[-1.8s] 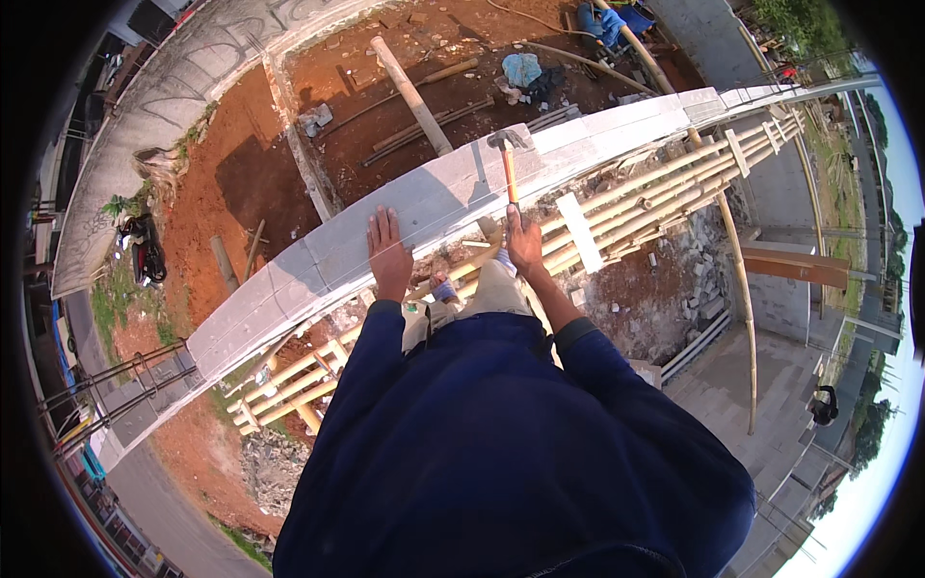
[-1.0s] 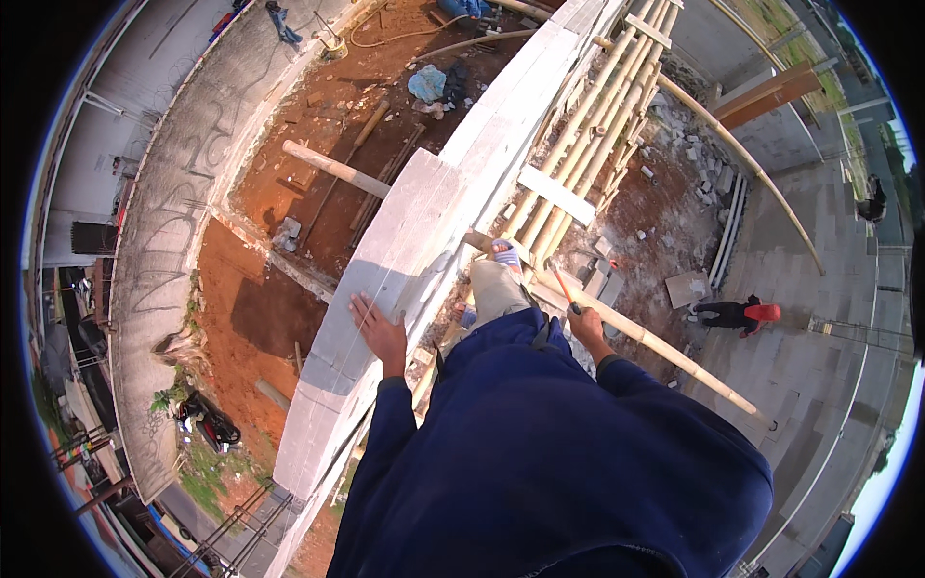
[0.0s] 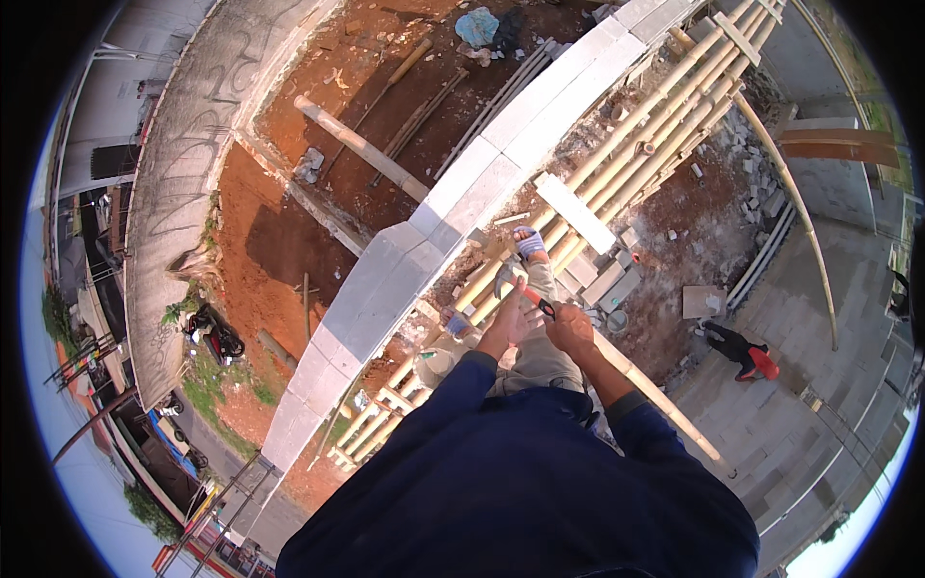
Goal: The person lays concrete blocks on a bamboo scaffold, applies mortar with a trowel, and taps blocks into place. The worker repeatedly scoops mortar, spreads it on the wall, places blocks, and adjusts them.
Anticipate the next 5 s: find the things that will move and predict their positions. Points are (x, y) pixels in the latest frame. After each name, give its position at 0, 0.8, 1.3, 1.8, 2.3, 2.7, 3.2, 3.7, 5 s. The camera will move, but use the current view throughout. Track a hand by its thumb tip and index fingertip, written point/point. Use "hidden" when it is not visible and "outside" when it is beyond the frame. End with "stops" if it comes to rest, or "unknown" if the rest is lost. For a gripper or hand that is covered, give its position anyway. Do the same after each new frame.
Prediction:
hammer with orange and black handle: (533, 298) (464, 378) (462, 374) (462, 377) (466, 375) (469, 368) (475, 366) (474, 367) (476, 385)
left hand: (518, 280)/(534, 297) (455, 355)/(465, 363) (456, 354)/(464, 367) (460, 358)/(464, 369) (462, 352)/(476, 359) (470, 353)/(473, 365) (473, 351)/(487, 358) (471, 350)/(487, 357) (466, 368)/(485, 372)
right hand: (548, 319)/(554, 312) (509, 211)/(499, 185) (493, 254)/(474, 229) (479, 241)/(464, 211) (454, 244)/(437, 228) (395, 246)/(388, 229) (398, 238)/(388, 230) (397, 252)/(386, 241) (431, 317)/(393, 290)

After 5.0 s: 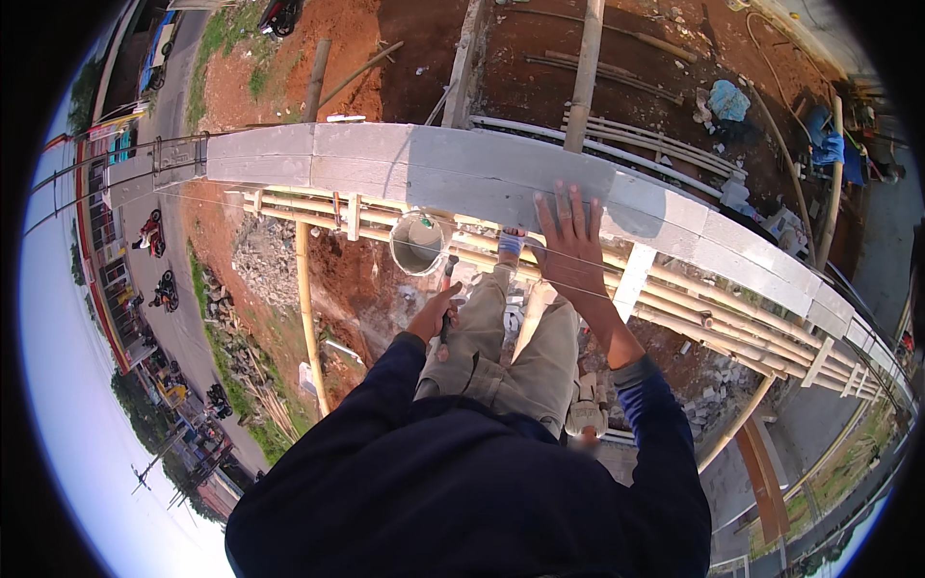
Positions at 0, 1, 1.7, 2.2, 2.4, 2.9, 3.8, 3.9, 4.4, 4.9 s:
hammer with orange and black handle: (447, 302) (419, 314) (405, 286) (578, 308) (625, 352) (568, 407) hidden hidden hidden hidden
left hand: (459, 284)/(463, 300) (431, 300)/(436, 316) (425, 276)/(418, 285) (555, 294)/(543, 270) (612, 357)/(629, 319) (514, 213)/(530, 169) (464, 115)/(461, 115) (465, 115)/(460, 115) (419, 116)/(421, 105) (372, 96)/(373, 68)
right hand: (527, 248)/(542, 195) (429, 211)/(441, 164) (566, 322)/(577, 324) (581, 340)/(562, 337) (623, 357)/(593, 339) (583, 399)/(581, 406) (578, 304)/(574, 316) (578, 302)/(574, 314) (572, 280)/(570, 293) (575, 265)/(575, 278)

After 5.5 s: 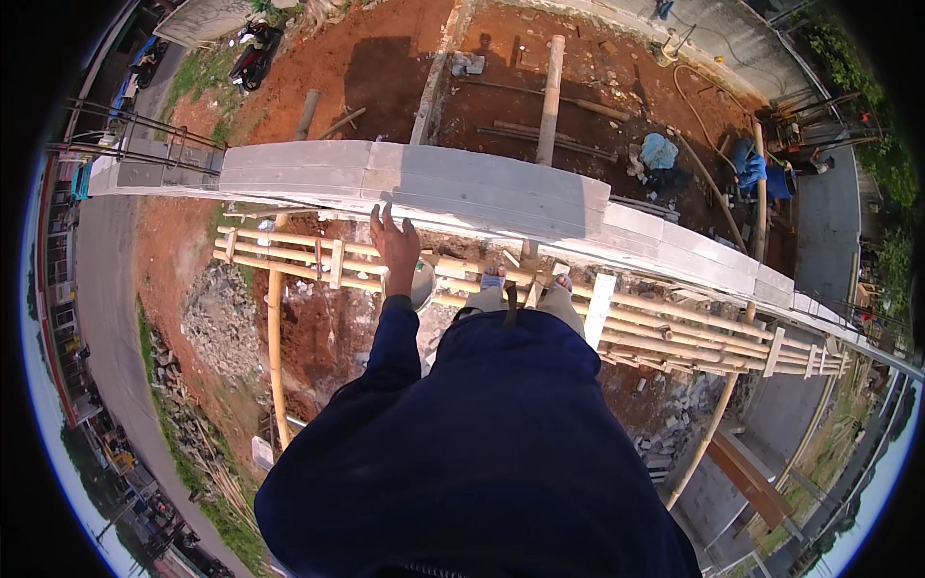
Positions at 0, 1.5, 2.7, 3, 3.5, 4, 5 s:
hammer with orange and black handle: hidden (625, 314) (465, 291) stops
trowel with green handle: (419, 272) (419, 272) (419, 272) (412, 270) (417, 276) (418, 285) (540, 281)
left hand: (406, 222)/(389, 204) (485, 356)/(486, 355) (531, 338)/(513, 347) (530, 338)/(513, 349) (528, 332)/(516, 348) (526, 333)/(511, 346) (450, 323)/(440, 323)
right hand: (569, 255)/(570, 264) (624, 326)/(628, 332) (466, 279)/(463, 272) (420, 266)/(418, 265) (426, 277)/(426, 275) (428, 280)/(431, 277) (563, 302)/(570, 297)

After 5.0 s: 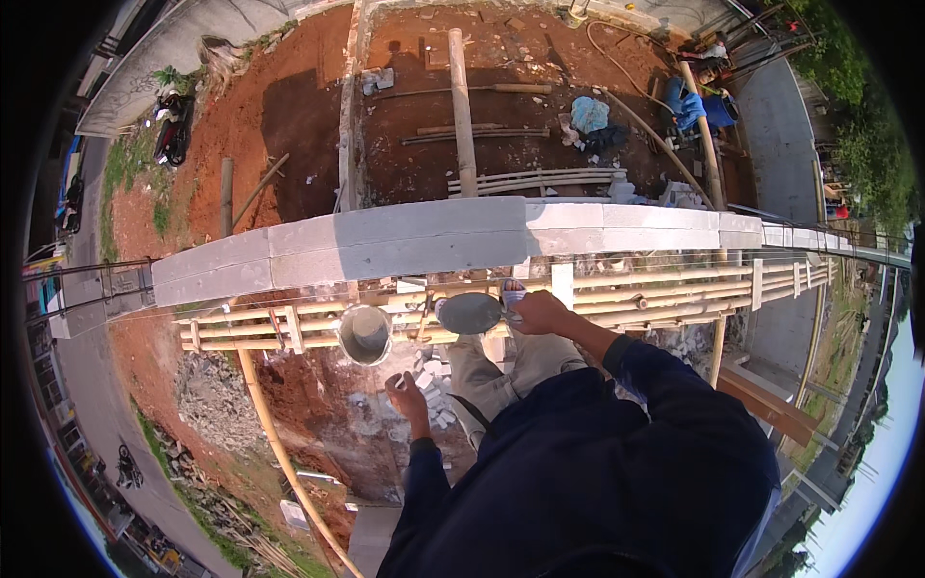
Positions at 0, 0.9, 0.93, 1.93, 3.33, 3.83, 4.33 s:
trowel with green handle: (483, 312) (534, 246) (534, 247) (614, 252) (518, 254) (584, 254) (599, 253)
left hand: (408, 373)/(399, 374) (459, 270)/(390, 251) (457, 270)/(388, 252) (449, 270)/(382, 251) (452, 266)/(384, 247) (447, 266)/(381, 246) (456, 267)/(386, 250)
right hand: (513, 326)/(520, 317) (547, 272)/(549, 259) (547, 272)/(550, 257) (622, 270)/(623, 259) (516, 284)/(522, 285) (574, 283)/(577, 284) (590, 281)/(589, 282)

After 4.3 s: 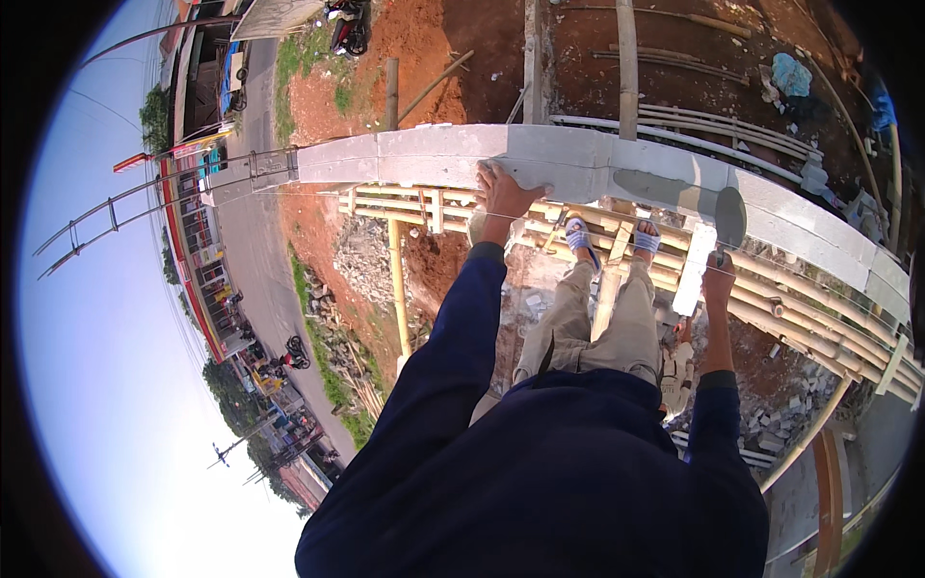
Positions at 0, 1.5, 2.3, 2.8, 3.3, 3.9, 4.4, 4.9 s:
trowel with green handle: (728, 225) (680, 205) (514, 219) (513, 228) (496, 244) (546, 242) (684, 228) (643, 176)
left hand: (548, 190)/(486, 161) (567, 185)/(505, 158) (601, 281)/(585, 296) (573, 281)/(563, 293) (590, 275)/(581, 293) (549, 305)/(551, 307) (558, 190)/(515, 169) (569, 180)/(510, 151)
right hand: (710, 254)/(711, 254) (667, 238)/(667, 248) (533, 226)/(535, 219) (519, 227)/(521, 221) (509, 242)/(515, 231) (570, 262)/(589, 247) (688, 262)/(701, 266) (641, 208)/(652, 210)

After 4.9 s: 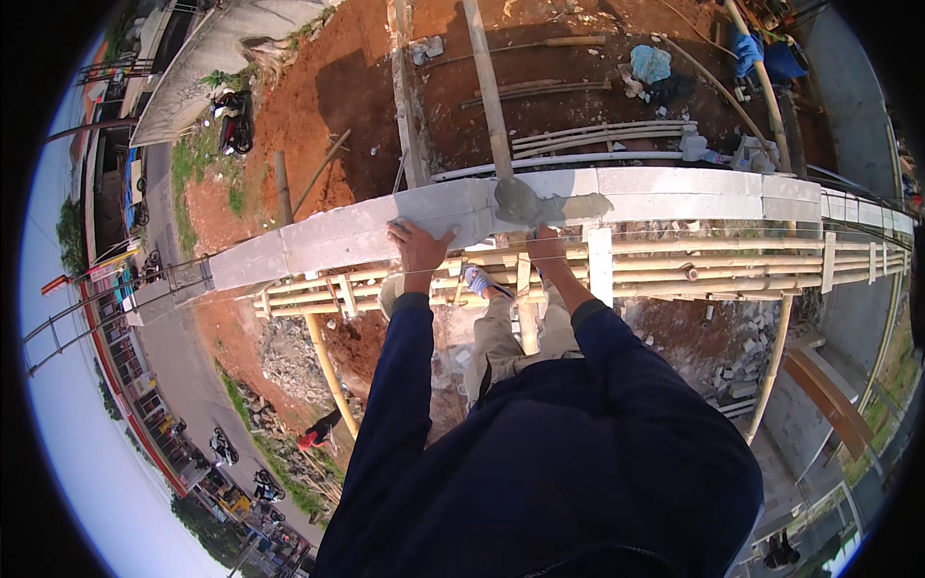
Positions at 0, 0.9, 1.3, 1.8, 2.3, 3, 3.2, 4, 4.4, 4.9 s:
trowel with green handle: (522, 207) (567, 201) (604, 198) (613, 198) (557, 215) (549, 222) (601, 221) (626, 203) (639, 204) (679, 207)
right hand: (528, 235)/(538, 233) (558, 234)/(568, 231) (591, 225)/(601, 227) (601, 224)/(608, 229) (549, 243)/(559, 241) (540, 254)/(549, 253) (588, 253)/(597, 250) (615, 236)/(623, 238) (632, 241)/(645, 232) (661, 236)/(669, 237)

